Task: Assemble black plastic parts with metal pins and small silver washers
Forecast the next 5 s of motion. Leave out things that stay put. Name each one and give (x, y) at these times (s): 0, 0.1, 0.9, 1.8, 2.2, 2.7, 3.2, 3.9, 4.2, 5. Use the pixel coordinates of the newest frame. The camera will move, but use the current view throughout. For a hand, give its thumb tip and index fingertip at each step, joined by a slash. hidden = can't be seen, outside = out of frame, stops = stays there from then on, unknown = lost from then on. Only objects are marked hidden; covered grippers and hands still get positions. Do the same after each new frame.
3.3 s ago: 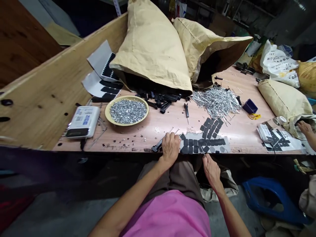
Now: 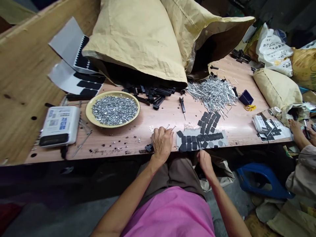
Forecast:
black plastic part with metal pin: (200, 149) (189, 151) (196, 154) (213, 164) hidden hidden hidden hidden hidden hidden
black plastic part with metal pin: (163, 140) (163, 140) (165, 141) (184, 144) (194, 156) (200, 150) (192, 153) (198, 151) stops
left hand: (173, 133)/(172, 131) (172, 132)/(171, 131) (173, 132)/(172, 133) (188, 140)/(187, 141) (195, 151)/(194, 153) (189, 155)/(191, 156) (180, 151)/(183, 150) (178, 148)/(181, 148) (178, 147)/(181, 147) (176, 144)/(179, 144)
right hand: (197, 154)/(193, 161) (195, 155)/(192, 161) (196, 155)/(194, 160) (211, 164)/(211, 161) (195, 159)/(190, 154) (199, 152)/(198, 155) (196, 156)/(195, 158) (198, 156)/(194, 162) (196, 155)/(193, 161) (195, 157)/(195, 159)

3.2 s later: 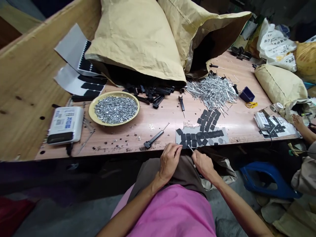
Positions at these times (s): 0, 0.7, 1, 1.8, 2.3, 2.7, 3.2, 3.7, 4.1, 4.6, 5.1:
black plastic part with metal pin: (192, 150) (198, 148) (198, 149) (196, 148) (194, 153) (205, 147) (208, 152) hidden hidden hidden hidden
black plastic part with metal pin: (155, 138) (155, 138) (155, 138) (155, 138) (158, 138) (160, 136) (195, 140) (208, 137) (208, 140) (200, 144) (186, 149)
black plastic part with metal pin: (182, 103) (182, 103) (182, 103) (182, 103) (182, 103) (182, 103) (182, 103) (182, 103) (177, 108) (171, 119) (171, 128)
left hand: (180, 147)/(183, 147) (177, 144)/(181, 145) (178, 144)/(181, 144) (175, 140)/(178, 140) (167, 129)/(166, 127) (166, 127)/(167, 128) (198, 140)/(198, 140) (181, 110)/(188, 111) (185, 110)/(187, 113) (173, 118)/(174, 120) (172, 126)/(173, 128)
right hand: (196, 153)/(196, 155) (198, 152)/(195, 159) (196, 152)/(193, 158) (196, 154)/(196, 156) (197, 158)/(196, 163) (208, 152)/(204, 159) (211, 151)/(207, 146) (206, 144)/(202, 148) (208, 148)/(206, 149) (197, 152)/(195, 156) (188, 155)/(186, 160)

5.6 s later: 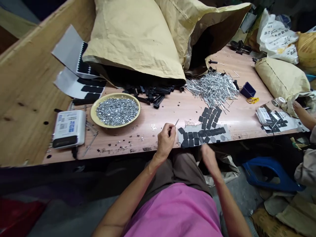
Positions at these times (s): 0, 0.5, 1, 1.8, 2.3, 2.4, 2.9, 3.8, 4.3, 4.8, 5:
black plastic part with metal pin: (201, 146) (192, 150) (215, 160) hidden hidden hidden hidden hidden hidden hidden hidden
black plastic part with metal pin: (172, 129) (176, 130) (167, 130) (142, 139) (156, 134) (159, 133) (166, 135) (172, 144) (174, 145) (175, 147) (178, 141)
left hand: (173, 127)/(173, 129) (176, 129)/(176, 131) (171, 129)/(173, 129) (147, 135)/(148, 132) (159, 132)/(162, 128) (162, 133)/(165, 129) (168, 138)/(171, 131) (173, 145)/(178, 142) (177, 146)/(181, 146) (179, 147)/(184, 147) (179, 142)/(185, 141)
right hand: (197, 149)/(194, 156) (195, 153)/(195, 160) (212, 162)/(211, 161) (157, 123)/(154, 125) (161, 125)/(164, 123) (163, 126)/(167, 123) (171, 131)/(174, 128) (177, 141)/(174, 143) (180, 142)/(176, 144) (181, 143)/(178, 146) (183, 135)/(179, 138)

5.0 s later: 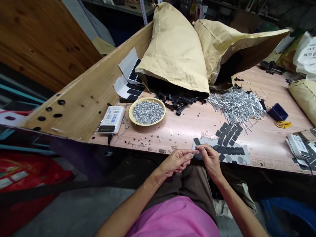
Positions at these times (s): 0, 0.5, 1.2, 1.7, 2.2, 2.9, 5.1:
black plastic part with metal pin: (193, 153) (192, 148) (195, 159) (198, 160) (196, 153) (199, 151) (211, 168)
left hand: (195, 154)/(200, 154) (195, 148)/(198, 146) (197, 162)/(200, 164) (198, 161)/(203, 162) (196, 155)/(201, 155) (198, 152)/(202, 153) (179, 141)/(176, 133)
right hand: (199, 147)/(194, 149) (198, 145)/(193, 144) (202, 161)/(195, 160) (201, 160)/(200, 162) (198, 147)/(200, 153) (201, 145)/(199, 148) (203, 166)/(203, 172)

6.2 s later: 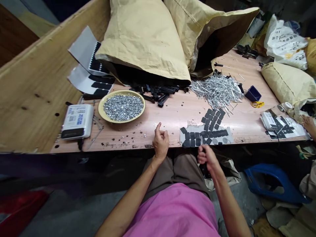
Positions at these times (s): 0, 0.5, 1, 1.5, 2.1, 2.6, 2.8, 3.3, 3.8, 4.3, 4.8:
black plastic part with metal pin: (202, 151) (198, 165) (216, 164) hidden hidden hidden hidden hidden hidden hidden hidden
bunch of black plastic parts: hidden hidden hidden (157, 91) (171, 100) (179, 98) (178, 97) (156, 97) (158, 99) (156, 98) (170, 100)
left hand: (164, 133)/(159, 124) (164, 133)/(160, 124) (165, 132)/(162, 124) (166, 101)/(165, 95) (171, 107)/(171, 102) (180, 94)/(180, 100) (185, 97)/(184, 102) (167, 94)/(165, 98) (166, 95)/(165, 96) (168, 97)/(165, 99) (181, 102)/(179, 103)
right hand: (191, 152)/(194, 156) (192, 160)/(195, 164) (212, 165)/(213, 164) (193, 109)/(190, 111) (175, 96)/(172, 94) (184, 102)/(184, 103) (181, 106)/(181, 107) (172, 90)/(171, 92) (168, 94)/(167, 98) (169, 82)/(165, 77) (182, 103)/(179, 106)

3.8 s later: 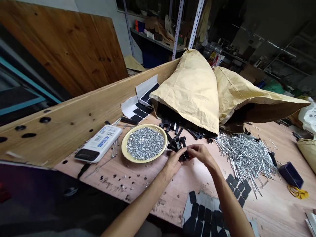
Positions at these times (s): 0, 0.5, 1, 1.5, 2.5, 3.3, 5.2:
bunch of black plastic parts: (179, 148) (178, 148) (191, 158) (192, 156) (206, 177) (200, 174) (201, 158)
thin metal pin: hidden hidden hidden hidden (225, 161) (217, 167) hidden
left hand: (188, 147)/(187, 146) (189, 151)/(186, 149) (202, 163)/(198, 161) (202, 164)/(198, 160) (212, 185)/(210, 178) (210, 180)/(207, 174) (201, 168)/(200, 160)
right hand: (190, 144)/(188, 146) (195, 132)/(193, 125) (201, 163)/(197, 163) (215, 152)/(213, 150) (227, 168)/(223, 158) (220, 167)/(218, 168) unknown

